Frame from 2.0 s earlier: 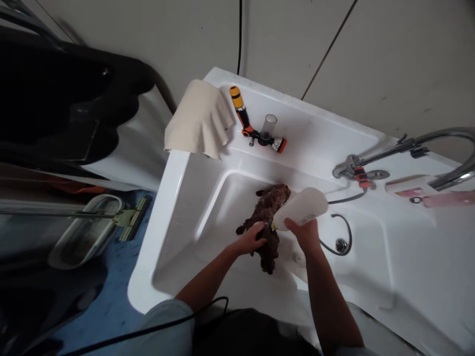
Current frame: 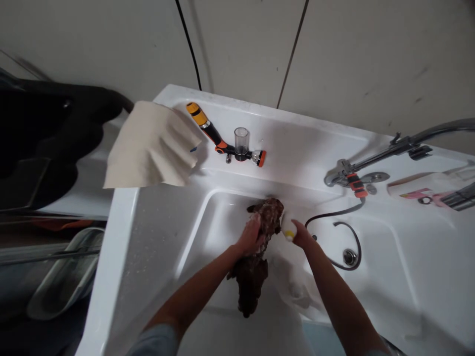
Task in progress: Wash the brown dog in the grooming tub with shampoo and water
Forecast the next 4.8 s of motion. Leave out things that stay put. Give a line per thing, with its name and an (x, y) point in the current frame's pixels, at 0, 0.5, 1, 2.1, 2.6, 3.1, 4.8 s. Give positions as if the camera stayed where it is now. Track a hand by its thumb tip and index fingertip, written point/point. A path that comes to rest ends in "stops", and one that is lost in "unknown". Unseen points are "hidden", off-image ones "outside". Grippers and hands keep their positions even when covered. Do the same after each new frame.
translucent shampoo squeeze bottle with yellow nozzle: (288, 226) (287, 246) stops
left hand: (261, 229)/(261, 216) (264, 218)/(267, 206) (257, 214)/(262, 209) (247, 237)/(249, 238) (254, 227)/(256, 217) (259, 211)/(263, 205) (245, 281)/(244, 278)
right hand: (286, 217)/(287, 220) (273, 208)/(272, 202) (261, 218)/(266, 205) (261, 252)/(261, 235) (261, 228)/(267, 216) (260, 217)/(260, 206) (258, 275)/(254, 279)

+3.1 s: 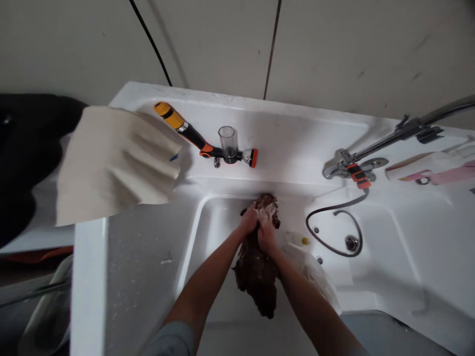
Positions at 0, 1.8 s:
left hand: (257, 214)/(261, 207) (252, 292)/(251, 288)
right hand: (259, 221)/(258, 208) (264, 283)/(261, 288)

